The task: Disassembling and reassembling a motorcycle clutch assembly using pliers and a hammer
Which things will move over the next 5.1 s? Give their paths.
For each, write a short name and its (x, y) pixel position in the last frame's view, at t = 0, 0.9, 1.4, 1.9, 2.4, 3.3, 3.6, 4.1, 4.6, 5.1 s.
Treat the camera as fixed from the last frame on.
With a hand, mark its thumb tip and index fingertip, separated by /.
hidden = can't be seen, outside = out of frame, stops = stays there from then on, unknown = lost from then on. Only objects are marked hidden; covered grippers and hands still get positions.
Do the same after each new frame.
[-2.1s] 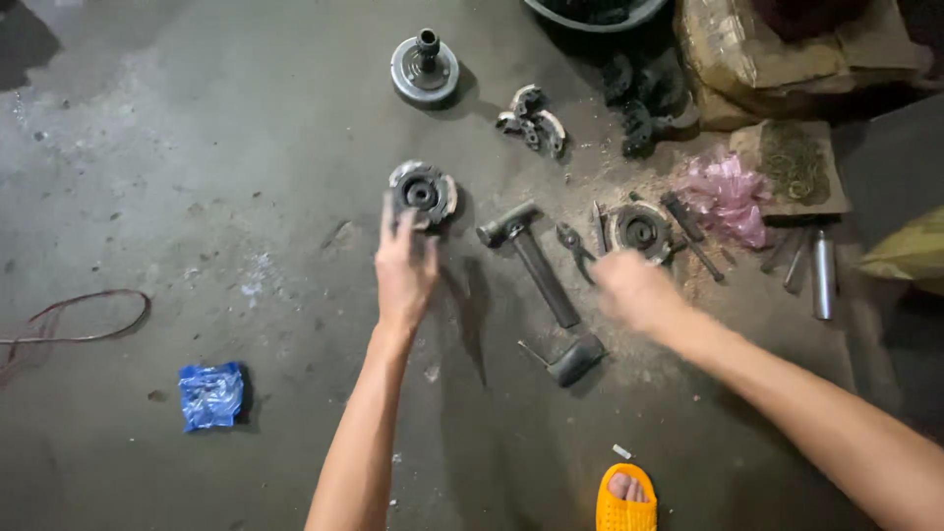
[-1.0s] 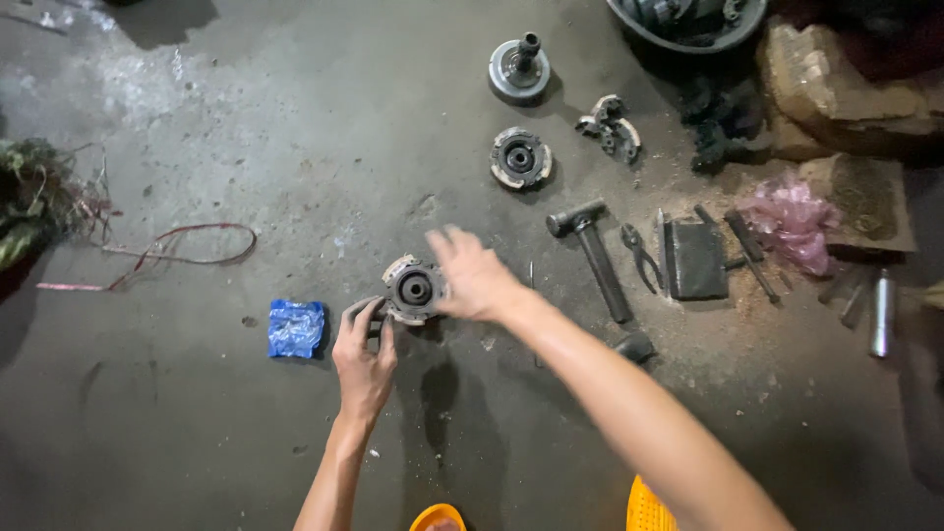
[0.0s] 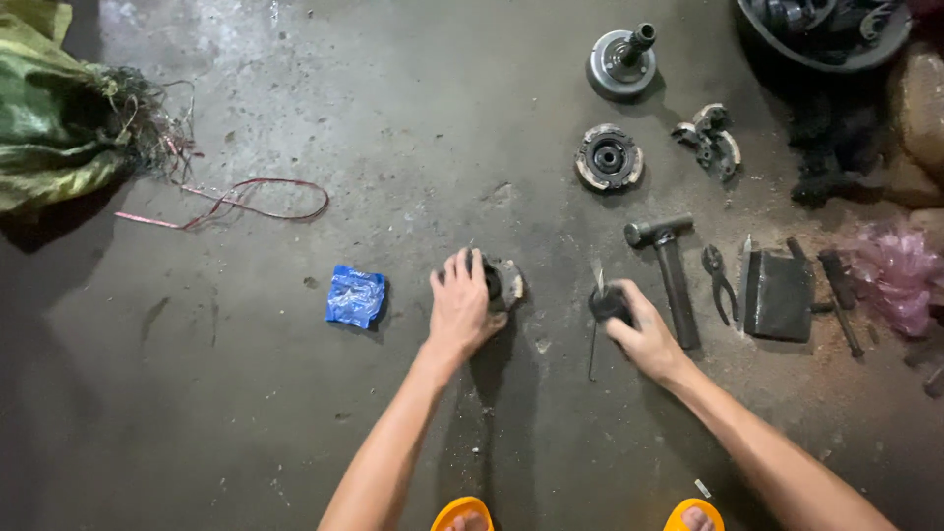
centrifugal clutch assembly with hub: (490, 283) (499, 297) (508, 313) (508, 309) (502, 307) (498, 297) (499, 298) (500, 299) (507, 320) (513, 312)
black-handled tool with metal pin: (609, 304) (517, 300) (532, 296) (535, 315) (558, 290) (558, 295) (542, 307) (532, 305) (543, 297) (549, 329)
left hand: (500, 323)/(476, 253) (505, 342)/(481, 274) (503, 289)/(493, 280) (495, 286)/(490, 280) (492, 286)/(491, 289) (518, 324)/(471, 269) (513, 333)/(477, 276) (519, 336)/(480, 277) (502, 295)/(490, 285) (501, 287)/(496, 284)
right hand: (601, 329)/(599, 299) (517, 293)/(513, 280) (540, 290)/(530, 285) (519, 283)/(517, 281) (557, 292)/(557, 290) (550, 300)/(553, 288) (530, 299)/(527, 289) (521, 289)/(517, 278) (538, 302)/(524, 293) (526, 285)/(530, 285)

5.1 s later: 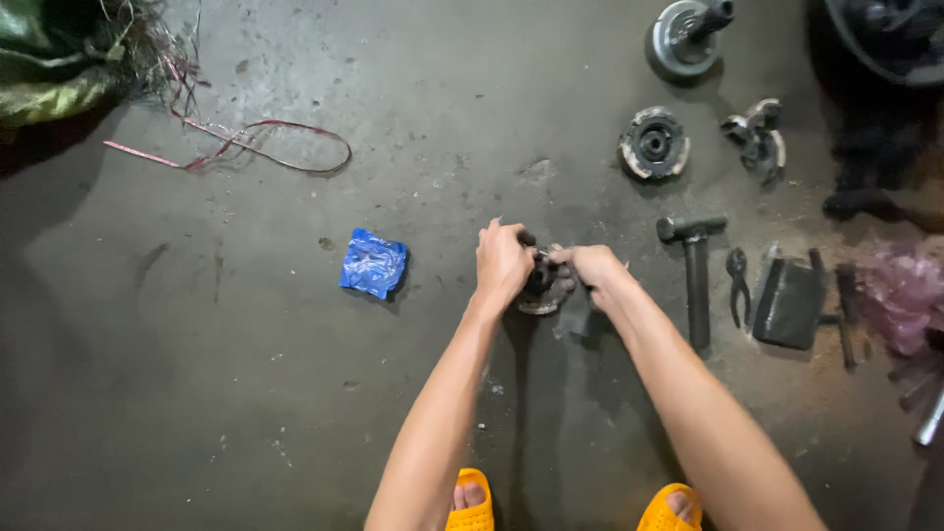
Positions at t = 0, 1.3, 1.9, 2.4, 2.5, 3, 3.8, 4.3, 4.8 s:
black-handled tool with metal pin: (584, 299) hidden (618, 282) (600, 293) (597, 292) (591, 278) (586, 292) (657, 324) (673, 331)
left hand: (533, 253)/(527, 250) (504, 232)/(497, 227) (544, 298)/(522, 230) (529, 308)/(516, 244) (529, 308)/(517, 244) (542, 303)/(514, 249) (539, 246)/(526, 231) (547, 257)/(547, 254) (548, 241)/(539, 235)
right hand: (556, 255)/(558, 256) (590, 283)/(592, 278) (587, 283)/(591, 274) (569, 276)/(567, 264) (570, 276)/(567, 264) (564, 266)/(563, 257) (562, 250)/(564, 254) (622, 303)/(640, 291) (612, 303)/(630, 287)

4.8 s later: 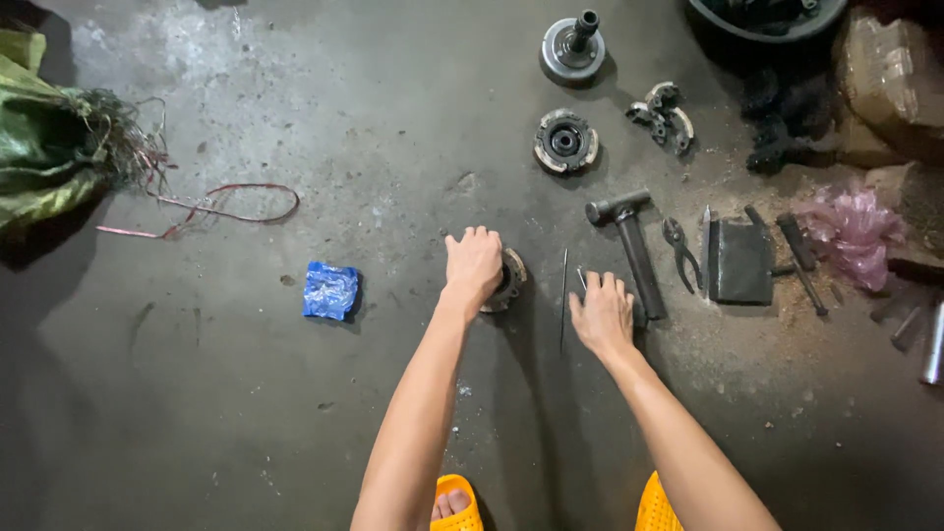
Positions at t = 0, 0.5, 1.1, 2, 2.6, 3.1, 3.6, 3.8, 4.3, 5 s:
centrifugal clutch assembly with hub: (497, 279) (485, 285) (486, 286) (478, 296) (483, 291) (485, 283) (490, 296) (486, 298) (482, 292) (490, 276)
black-handled tool with metal pin: (612, 310) (598, 325) stops
metal hammer: (633, 248) (633, 248) (633, 248) (621, 255) (504, 297) (522, 285) (568, 256) (565, 258) (570, 265) (514, 285)
left hand: (497, 253)/(489, 250) (416, 254)/(417, 255) (462, 297)/(455, 304) (506, 340)/(461, 280) (504, 320)/(463, 254) (504, 314)/(469, 252) (485, 273)/(484, 258) (480, 263)/(488, 256) (493, 312)/(452, 255) (512, 307)/(466, 236)
right hand: (574, 299)/(589, 281) (528, 301)/(528, 297) (516, 300)/(518, 300) (620, 284)/(643, 264) (515, 335)/(511, 300) (523, 319)/(527, 286) (561, 290)/(568, 259) (560, 288)/(567, 259) (563, 294)/(569, 267) (516, 310)/(516, 277)

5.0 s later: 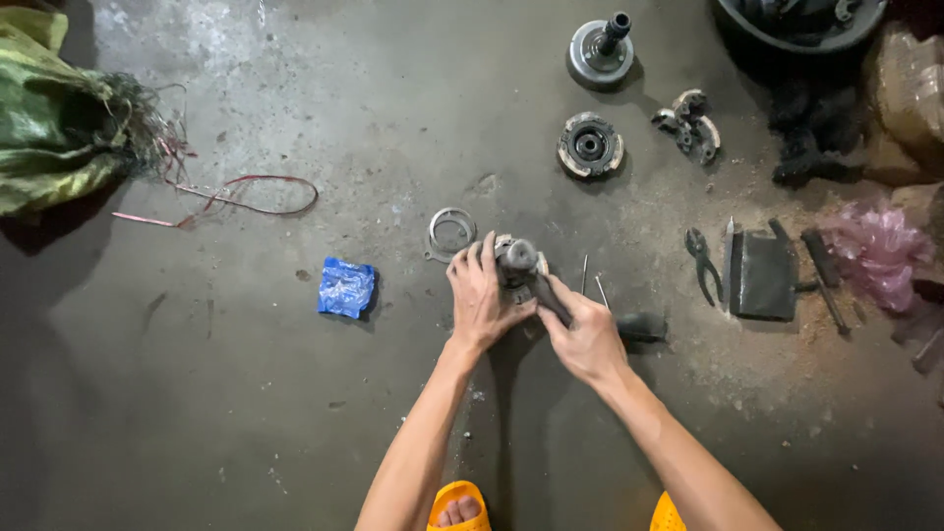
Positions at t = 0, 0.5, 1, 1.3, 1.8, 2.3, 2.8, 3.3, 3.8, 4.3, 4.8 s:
metal hammer: (540, 286) (544, 289) (577, 287) (571, 288) (584, 282) (578, 284) (525, 303) (525, 286) (517, 293) (509, 291) (520, 288)
left hand: (534, 307)/(491, 234) (532, 315)/(496, 238) (525, 329)/(500, 249) (522, 286)/(500, 255) (493, 263)/(487, 246) (525, 313)/(478, 255) (530, 319)/(488, 243) (530, 312)/(487, 237) (523, 317)/(489, 244) (524, 316)/(490, 241) (525, 318)/(498, 243)
right hand: (542, 312)/(542, 278) (545, 322)/(548, 289) (568, 318)/(577, 290) (566, 317)/(574, 289) (584, 305)/(593, 284) (577, 310)/(586, 284) (535, 324)/(539, 293) (539, 315)/(542, 283) (538, 324)/(540, 291) (532, 324)/(537, 291) (541, 326)/(547, 295)

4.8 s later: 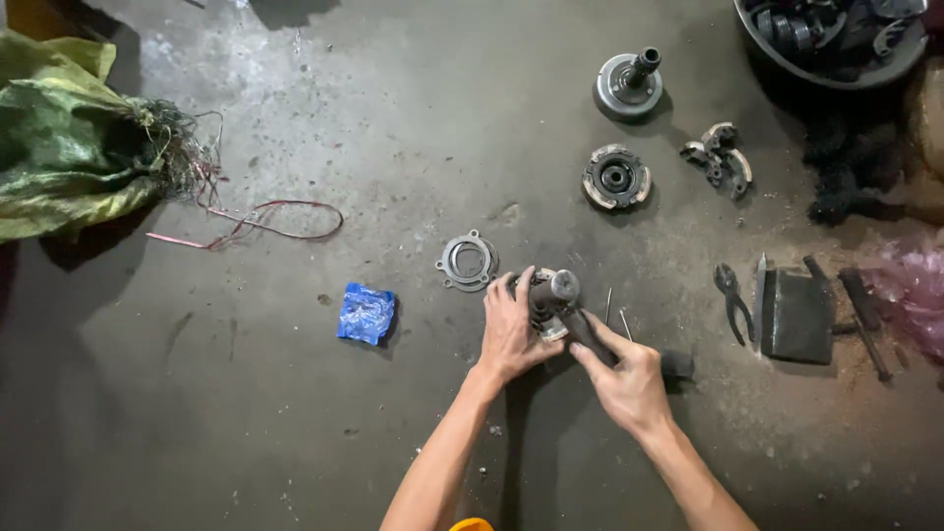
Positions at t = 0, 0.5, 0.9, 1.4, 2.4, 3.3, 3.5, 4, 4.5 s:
metal hammer: (575, 320) (597, 320) (572, 342) (653, 299) (679, 328) stops
curved clutch shoe: hidden hidden hidden (517, 337) (517, 337) (481, 311) (473, 309) (453, 341) (433, 338)
curved clutch shoe: hidden hidden hidden (507, 292) (507, 292) (509, 301) (500, 308) (478, 329) (484, 313)
curved clutch shoe: hidden hidden hidden (538, 305) (538, 305) (523, 275) (514, 281) (489, 305) (503, 257)
left hand: (558, 344)/(533, 267) (543, 361)/(521, 281) (559, 344)/(532, 272) (508, 327)/(480, 289) (478, 347)/(473, 318) (493, 319)/(479, 290) (479, 307)/(475, 295) (461, 336)/(454, 320) (425, 319)/(424, 317)
right hand: (576, 353)/(583, 322) (593, 352)/(604, 324) (575, 367)/(579, 333) (642, 312)/(657, 280) (560, 233)/(563, 218) (517, 298)/(510, 273) (503, 301)/(498, 269) (486, 320)/(471, 295) (492, 266)/(492, 250)

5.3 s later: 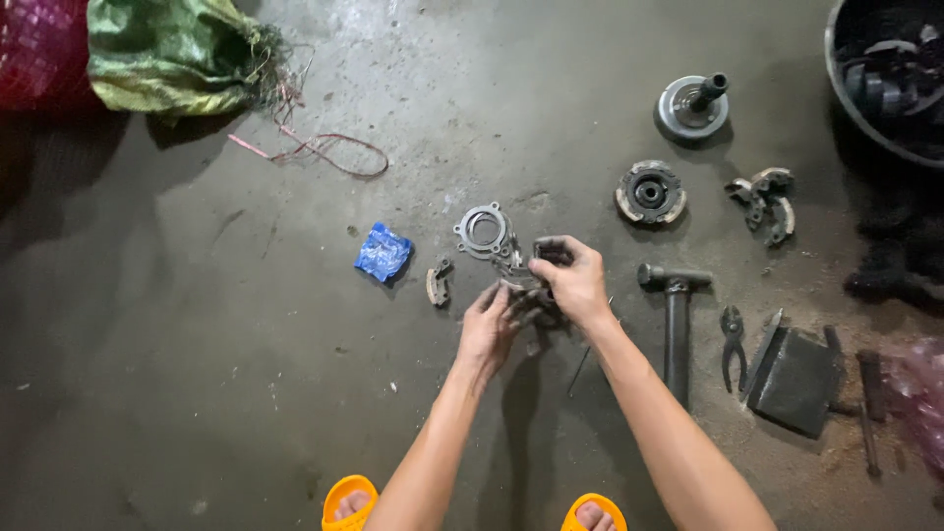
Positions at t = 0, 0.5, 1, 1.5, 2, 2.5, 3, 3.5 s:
curved clutch shoe: (510, 271) (513, 269) (514, 273) (505, 272) (508, 284) (482, 292) (470, 285) hidden
curved clutch shoe: hidden hidden hidden hidden hidden (544, 279) (516, 278) (503, 278)
small dark coil spring: hidden hidden (544, 274) (590, 243) (581, 242) stops
small dark coil spring: hidden hidden hidden hidden (531, 278) (504, 266) hidden hidden
left hand: (509, 282)/(510, 281) (523, 271)/(512, 261) (524, 278)/(514, 265) (509, 276)/(504, 261) (511, 290)/(513, 274) (478, 293)/(478, 279) (506, 285)/(506, 280) (510, 278)/(499, 270)
right hand: (529, 268)/(536, 247) (558, 277)/(566, 267) (559, 278)/(567, 267) (578, 252)/(578, 236) (534, 291)/(534, 270) (518, 321)/(522, 296) (520, 267)/(526, 253) (544, 276)/(549, 270)

